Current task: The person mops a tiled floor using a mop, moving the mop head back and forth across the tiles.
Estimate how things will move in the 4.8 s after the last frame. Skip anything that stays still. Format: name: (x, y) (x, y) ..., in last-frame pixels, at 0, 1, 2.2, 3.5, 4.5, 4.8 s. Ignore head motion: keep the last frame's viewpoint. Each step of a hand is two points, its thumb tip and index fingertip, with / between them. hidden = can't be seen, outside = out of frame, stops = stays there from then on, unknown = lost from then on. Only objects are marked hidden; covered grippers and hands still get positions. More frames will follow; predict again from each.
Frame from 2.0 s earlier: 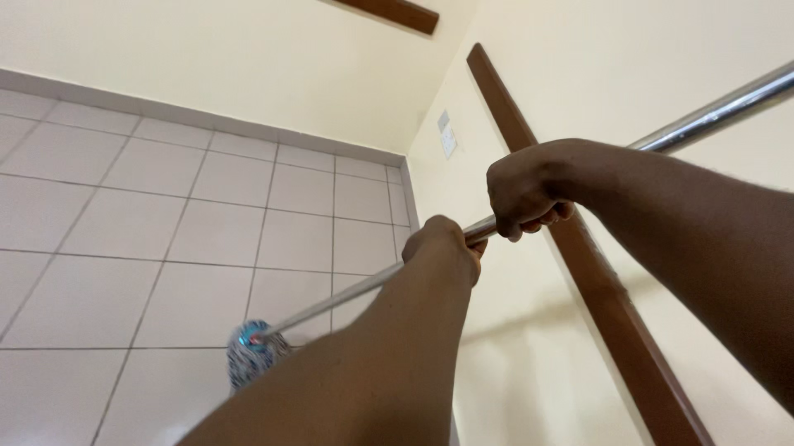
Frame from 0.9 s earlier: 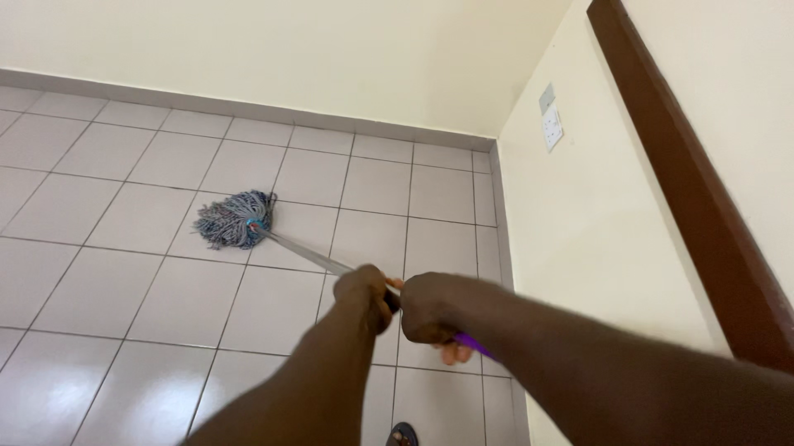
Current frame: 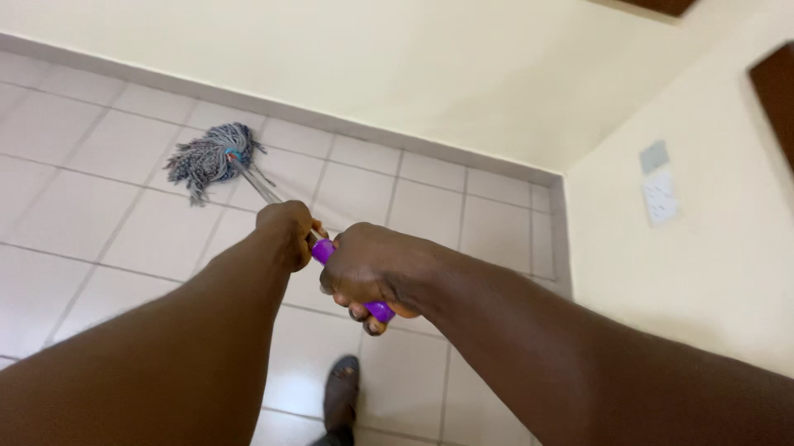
string mop with metal pole and purple grip: (266, 192) (310, 234) (573, 270) (341, 216) (328, 220) (297, 211)
left hand: (310, 215)/(320, 214) (356, 264)/(367, 273) (580, 304)/(583, 314) (373, 254)/(376, 266) (347, 271)/(351, 270) (325, 262)/(327, 260)
right hand: (326, 283)/(332, 290) (369, 333)/(370, 336) (629, 383)/(628, 393) (395, 331)/(406, 335) (359, 319)/(366, 315) (341, 314)/(344, 303)

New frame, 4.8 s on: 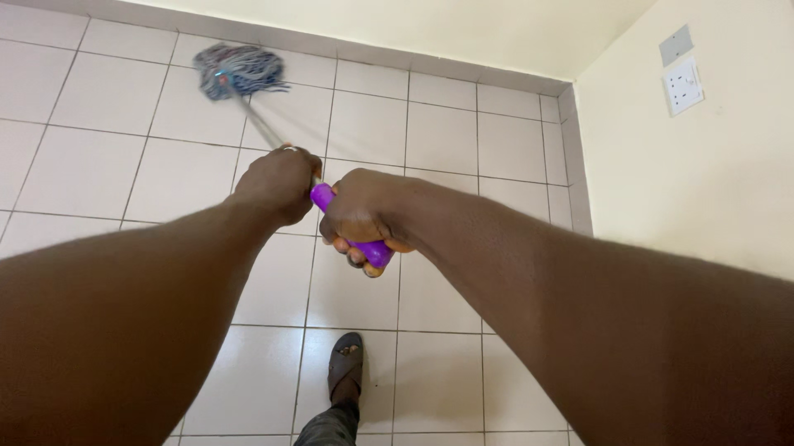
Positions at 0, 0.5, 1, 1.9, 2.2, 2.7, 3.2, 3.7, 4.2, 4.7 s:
string mop with metal pole and purple grip: (268, 134) (224, 137) (298, 132) (452, 124) (493, 125) (515, 126) (528, 158) (521, 148) (478, 101) (427, 126)
left hand: (310, 188)/(312, 187) (301, 181)/(294, 180) (367, 180)/(358, 178) (493, 191)/(482, 191) (512, 195)/(502, 194) (518, 182)/(507, 177) (515, 224)/(519, 207) (517, 206)/(522, 198) (508, 189)/(495, 182) (447, 203)/(451, 199)
right hand: (333, 240)/(334, 228) (351, 205)/(358, 204) (422, 199)/(437, 206) (554, 225)/(566, 236) (570, 232)/(571, 244) (540, 189)/(545, 194) (547, 252)/(553, 264) (554, 220)/(555, 229) (494, 190)/(512, 197) (424, 230)/(436, 228)

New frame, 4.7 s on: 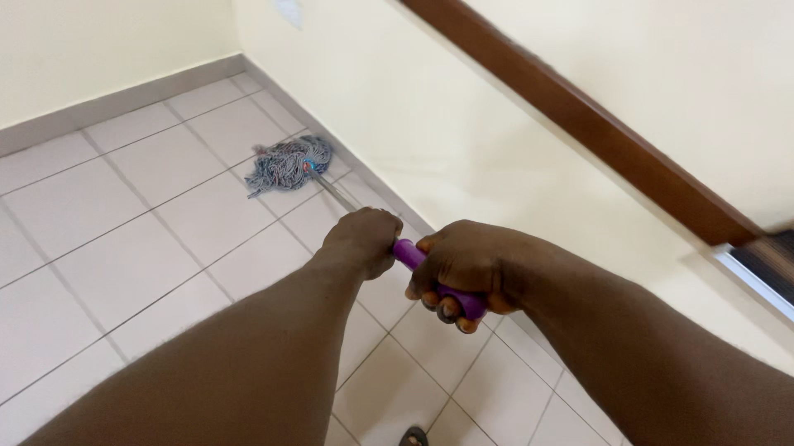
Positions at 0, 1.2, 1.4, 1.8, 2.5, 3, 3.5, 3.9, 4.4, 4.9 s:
string mop with metal pole and purple grip: (345, 201) outside (22, 444) (193, 311) (275, 240) (211, 264) (35, 351) outside outside outside
left hand: (390, 252)/(390, 246) (132, 409)/(119, 417) (174, 370)/(160, 376) (289, 287)/(280, 288) (355, 267)/(342, 262) (293, 289)/(290, 284) (153, 368)/(158, 356) (40, 396)/(42, 389) (114, 351)/(104, 347) outside
right hand: (411, 289)/(419, 282) (232, 414)/(187, 390) (286, 352)/(234, 343) (407, 284)/(367, 262) (408, 307)/(410, 302) (343, 344)/(344, 332) (180, 433)/(186, 421) outside/(48, 438) (154, 407)/(155, 401) outside

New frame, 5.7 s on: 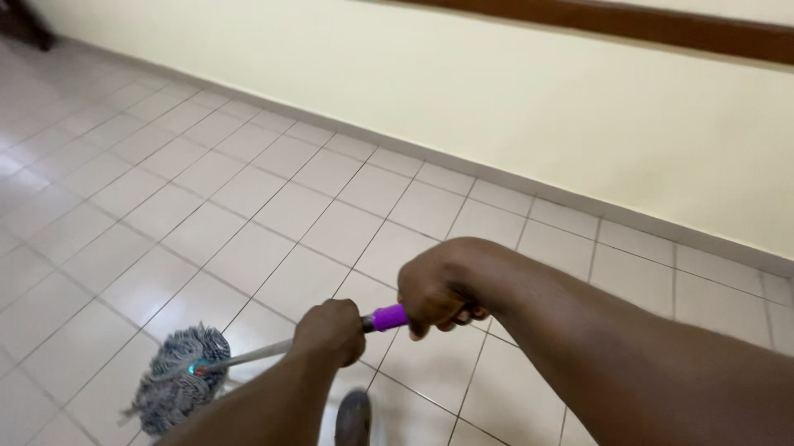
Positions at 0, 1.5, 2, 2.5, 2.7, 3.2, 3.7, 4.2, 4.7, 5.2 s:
string mop with metal pole and purple grip: (270, 351) (120, 408) outside (157, 399) (213, 364) (224, 331) (147, 390) outside outside (177, 410)
left hand: (349, 338)/(346, 334) (226, 414)/(218, 410) outside (259, 361)/(255, 361) (306, 340)/(302, 338) (323, 324)/(307, 326) (225, 413)/(228, 401) outside (178, 434)/(172, 437) (283, 357)/(273, 360)
right hand: (415, 335)/(429, 334) outside outside (310, 345)/(301, 343) (358, 332)/(347, 326) (329, 339)/(343, 349) (227, 439)/outside outside (203, 436)/(201, 433) (319, 337)/(317, 339)

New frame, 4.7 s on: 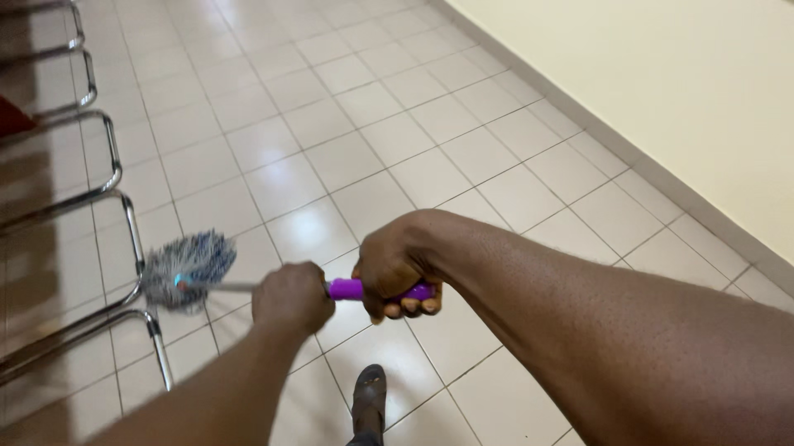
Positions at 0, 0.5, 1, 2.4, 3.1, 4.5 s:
string mop with metal pole and purple grip: (241, 287) (349, 281) (506, 258) (449, 286) (684, 339) (691, 331)
left hand: (325, 296)/(317, 295) (430, 283)/(418, 280) (570, 299)/(559, 287) (507, 335)/(499, 331) (715, 420)/(698, 409) (658, 401)/(650, 395)
right hand: (376, 319)/(369, 314) (517, 294)/(509, 293) (691, 357)/(681, 359) (627, 406)/(609, 384) outside outside

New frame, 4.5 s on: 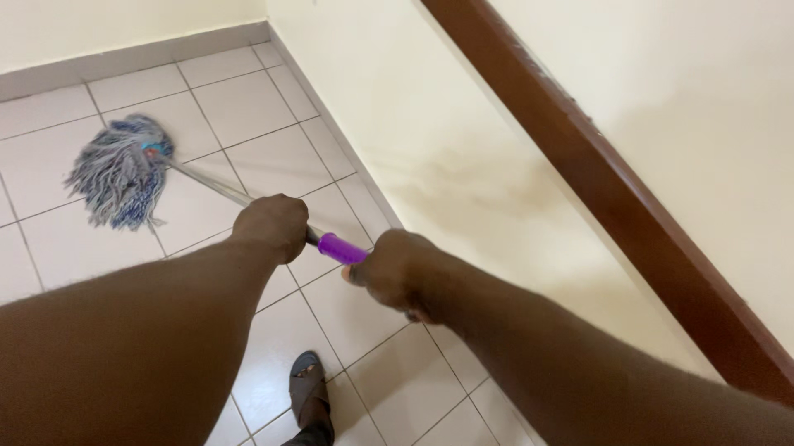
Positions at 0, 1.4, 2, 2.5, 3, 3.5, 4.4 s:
string mop with metal pole and purple grip: (226, 191) (363, 161) (243, 232) (142, 260) (160, 259) (294, 215) (252, 202)
left hand: (297, 238)/(292, 238) (399, 229)/(400, 225) (320, 274)/(318, 267) (231, 285)/(234, 284) (266, 269)/(258, 268) (381, 227)/(379, 231) (304, 262)/(302, 246)
right hand: (342, 270)/(381, 287) (425, 270)/(423, 264) (325, 312)/(328, 296) (310, 329)/(278, 285) (355, 266)/(355, 273) (486, 232)/(493, 232) (303, 303)/(314, 300)

